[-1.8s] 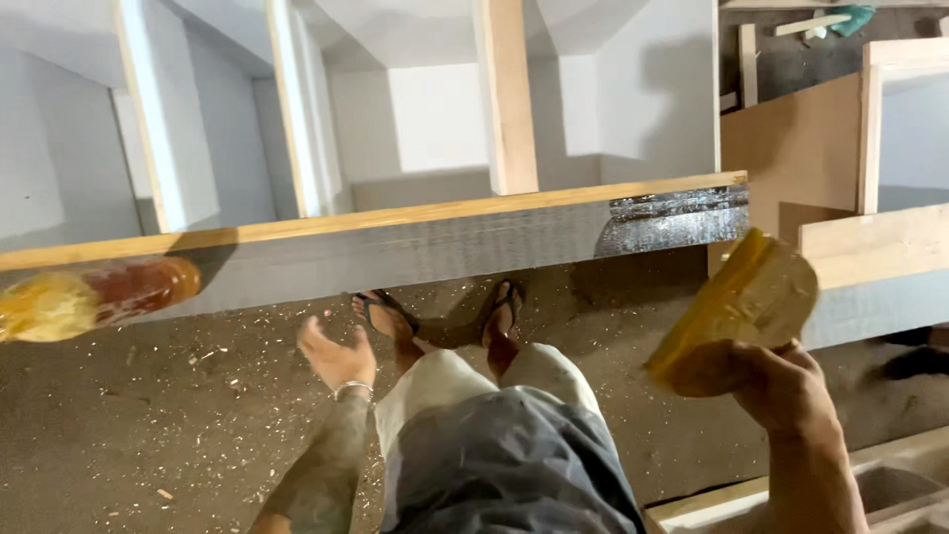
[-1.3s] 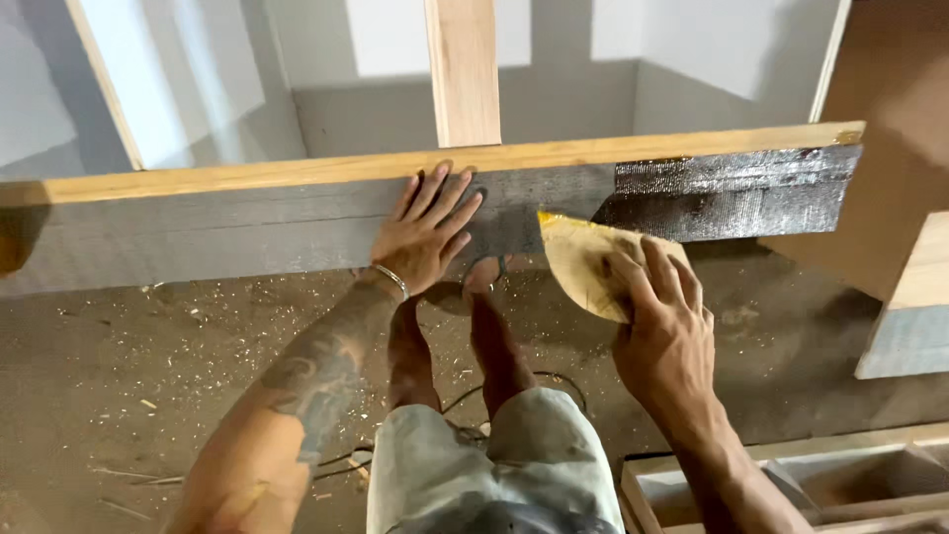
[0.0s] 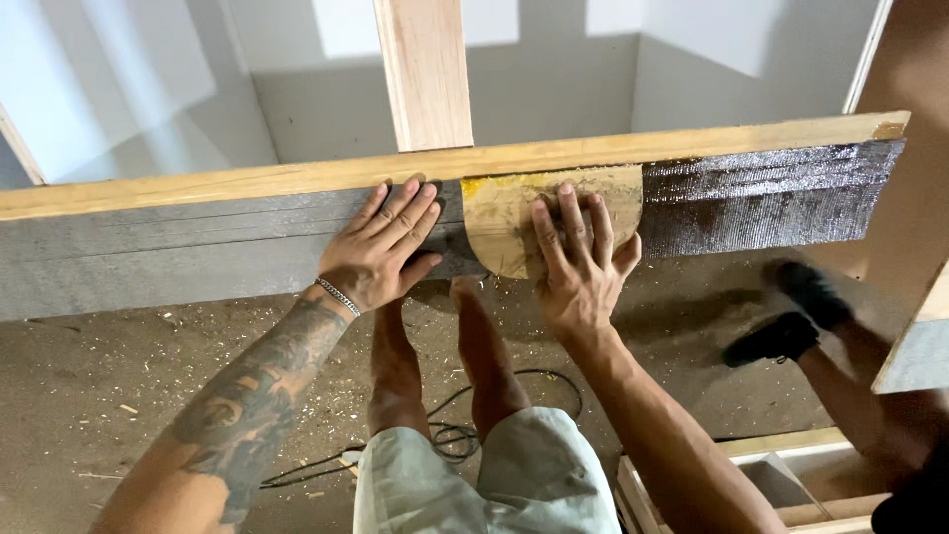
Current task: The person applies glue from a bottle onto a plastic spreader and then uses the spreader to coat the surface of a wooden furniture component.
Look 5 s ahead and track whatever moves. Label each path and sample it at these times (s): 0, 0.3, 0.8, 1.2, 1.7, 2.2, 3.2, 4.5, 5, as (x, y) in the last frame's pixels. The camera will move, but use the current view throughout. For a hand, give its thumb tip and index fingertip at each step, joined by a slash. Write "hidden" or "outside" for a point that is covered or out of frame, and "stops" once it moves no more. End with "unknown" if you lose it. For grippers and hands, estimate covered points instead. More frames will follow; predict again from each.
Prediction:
yellowish rounded glue spreader: (552, 221) (551, 220) (544, 219) (556, 224) (557, 298) (500, 340) (394, 232) (423, 357) (285, 278)
left hand: (442, 257)/(444, 205) (442, 255)/(442, 202) (436, 248)/(442, 202) (433, 246)/(441, 203) (428, 241)/(444, 204) (393, 241)/(383, 197) (302, 266)/(289, 206) (292, 264)/(285, 207) (173, 259)/(145, 212)
right hand: (545, 239)/(530, 203) (552, 245)/(532, 204) (552, 249)/(526, 205) (576, 268)/(542, 209) (571, 327)/(543, 286) (508, 376)/(497, 319) (398, 262)/(367, 212) (438, 379)/(417, 333) (274, 302)/(280, 263)

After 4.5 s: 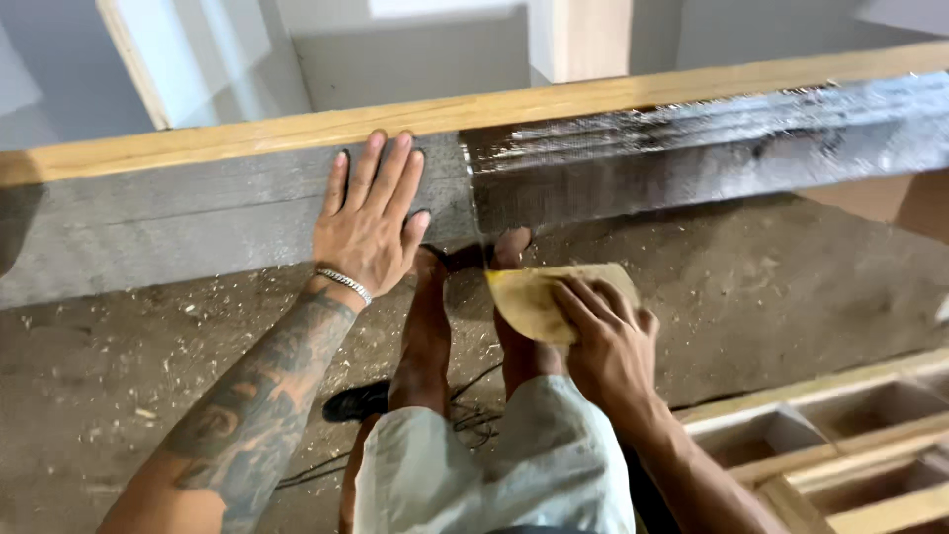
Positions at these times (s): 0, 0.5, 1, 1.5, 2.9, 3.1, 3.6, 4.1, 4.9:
yellowish rounded glue spreader: (560, 301) (448, 216) (421, 183) (422, 187) (422, 208) (427, 250) (469, 294) (482, 234) (522, 318)
left hand: (430, 208)/(423, 146) (310, 205)/(280, 153) (300, 217)/(265, 149) (306, 220)/(269, 158) (297, 219)/(294, 159) (296, 218)/(293, 159) (295, 218)/(290, 159) (290, 218)/(288, 158) (194, 328)/(128, 281)
right hand: (579, 321)/(552, 278) (434, 243)/(445, 199) (437, 221)/(412, 163) (426, 217)/(411, 165) (432, 251)/(410, 183) (438, 299)/(417, 225) (472, 326)/(467, 270) (485, 271)/(475, 211) (540, 369)/(508, 315)

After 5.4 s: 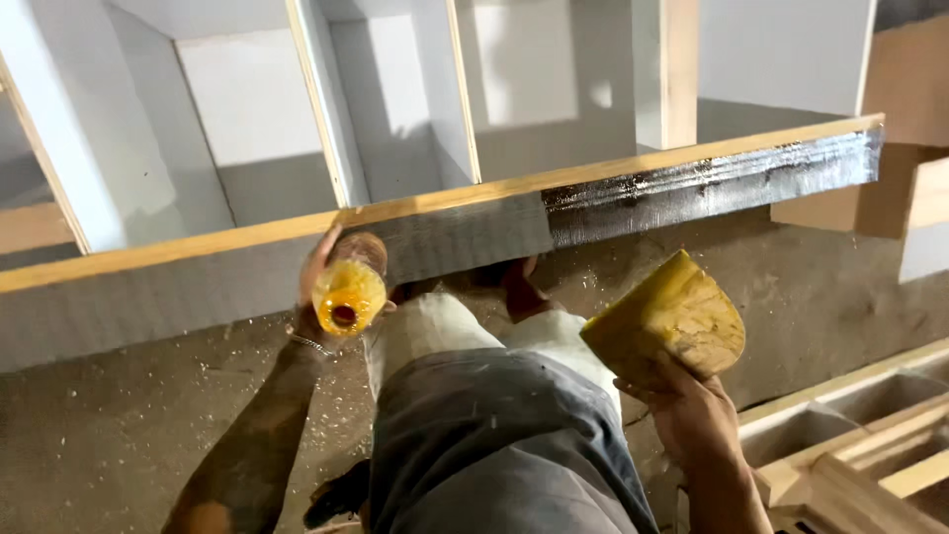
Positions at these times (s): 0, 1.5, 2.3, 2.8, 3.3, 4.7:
plastic bottle of amber glue: (351, 282) (287, 236) (321, 215) (297, 243) (249, 233) (365, 192)
yellowish rounded glue spreader: (667, 326) (929, 402) outside (871, 355) (813, 400) (788, 468)
left hand: (391, 303)/(336, 222) outside/(520, 393) outside/(497, 371) outside/(572, 458) outside/(558, 427) outside/(639, 334)
right hand: (663, 355)/(656, 339) (867, 463)/(901, 402) outside (867, 421)/(881, 329) (818, 448)/(840, 359) (815, 513)/(812, 412)

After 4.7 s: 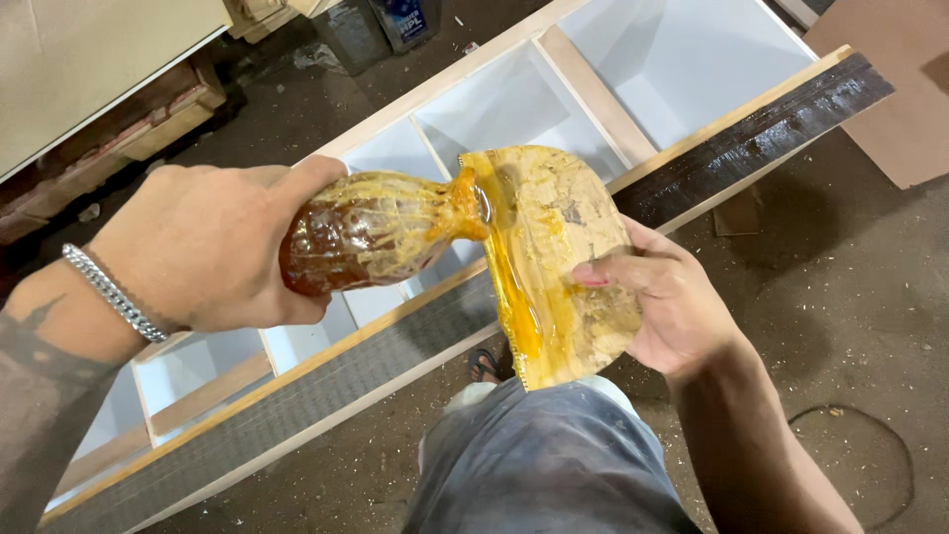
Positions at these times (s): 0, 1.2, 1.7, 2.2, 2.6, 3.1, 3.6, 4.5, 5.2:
plastic bottle of amber glue: (334, 237) (400, 286) (379, 337) (256, 421) (263, 438) stops
yellowish rounded glue spreader: (552, 264) (585, 271) (451, 335) (247, 442) (270, 415) (422, 368) (585, 294) (554, 277) (553, 273)
left hand: (320, 308)/(328, 184) (417, 334)/(358, 264) (382, 378)/(319, 345) (248, 426)/(202, 429) (259, 434)/(216, 433) (278, 449)/(227, 463) (423, 398)/(401, 381) (503, 329)/(485, 299) (503, 328)/(486, 297)
right hand: (576, 282)/(557, 227) (628, 276)/(543, 194) (488, 343)/(473, 337) (252, 437)/(232, 403) (275, 413)/(264, 392) (435, 393)/(413, 351) (592, 330)/(581, 308) (578, 298)/(541, 268) (577, 289)/(542, 267)

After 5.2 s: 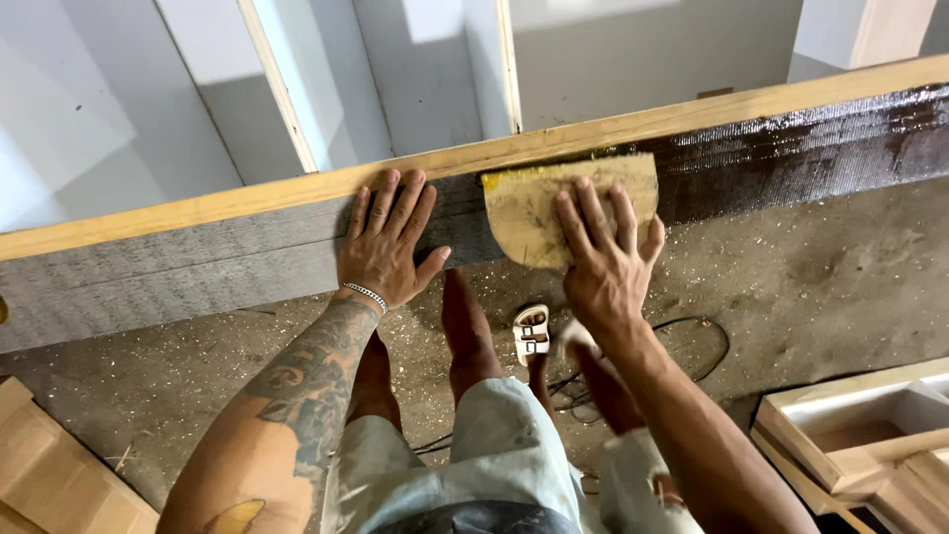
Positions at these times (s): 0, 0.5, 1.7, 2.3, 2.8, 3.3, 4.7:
yellowish rounded glue spreader: (571, 209) (573, 203) (462, 251) (448, 224) (456, 242) (454, 252) (323, 246)
left hand: (448, 253)/(433, 188) (447, 253)/(434, 190) (356, 255)/(335, 204) (348, 266)/(337, 216) (347, 264)/(335, 212) (347, 264)/(336, 211) (237, 275)/(201, 223)
right hand: (594, 252)/(559, 195) (558, 267)/(564, 191) (488, 295)/(451, 237) (471, 266)/(429, 208) (489, 284)/(442, 224) (483, 295)/(444, 235) (359, 283)/(295, 226)

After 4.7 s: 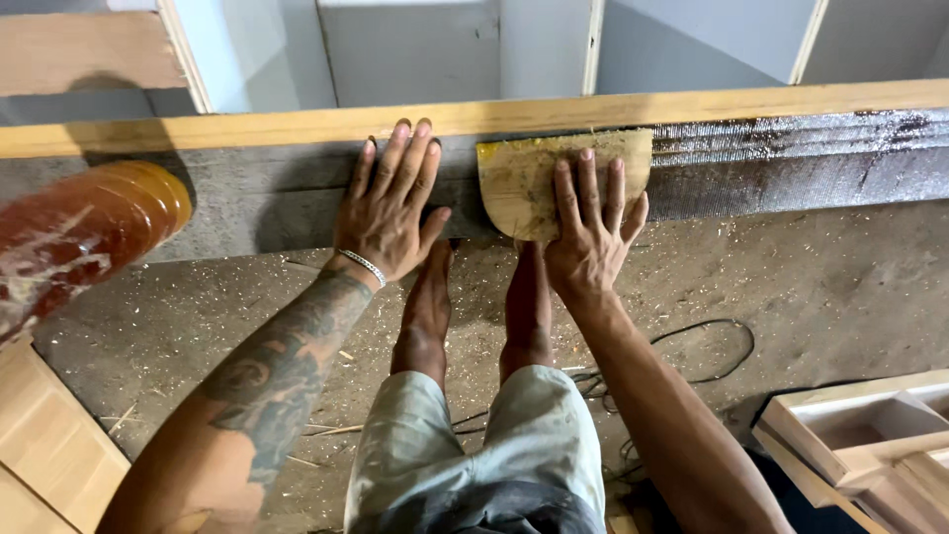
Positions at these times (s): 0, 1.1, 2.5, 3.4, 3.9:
yellowish rounded glue spreader: (564, 184) (572, 233) (524, 209) (516, 278) (553, 332)
left hand: (450, 207)/(440, 142) (446, 207)/(454, 149) (379, 221)/(363, 156) (376, 219)/(361, 156) (417, 249)/(409, 190)
right hand: (577, 230)/(557, 157) (601, 267)/(570, 209) (537, 251)/(516, 184) (530, 320)/(511, 262) (565, 366)/(559, 318)

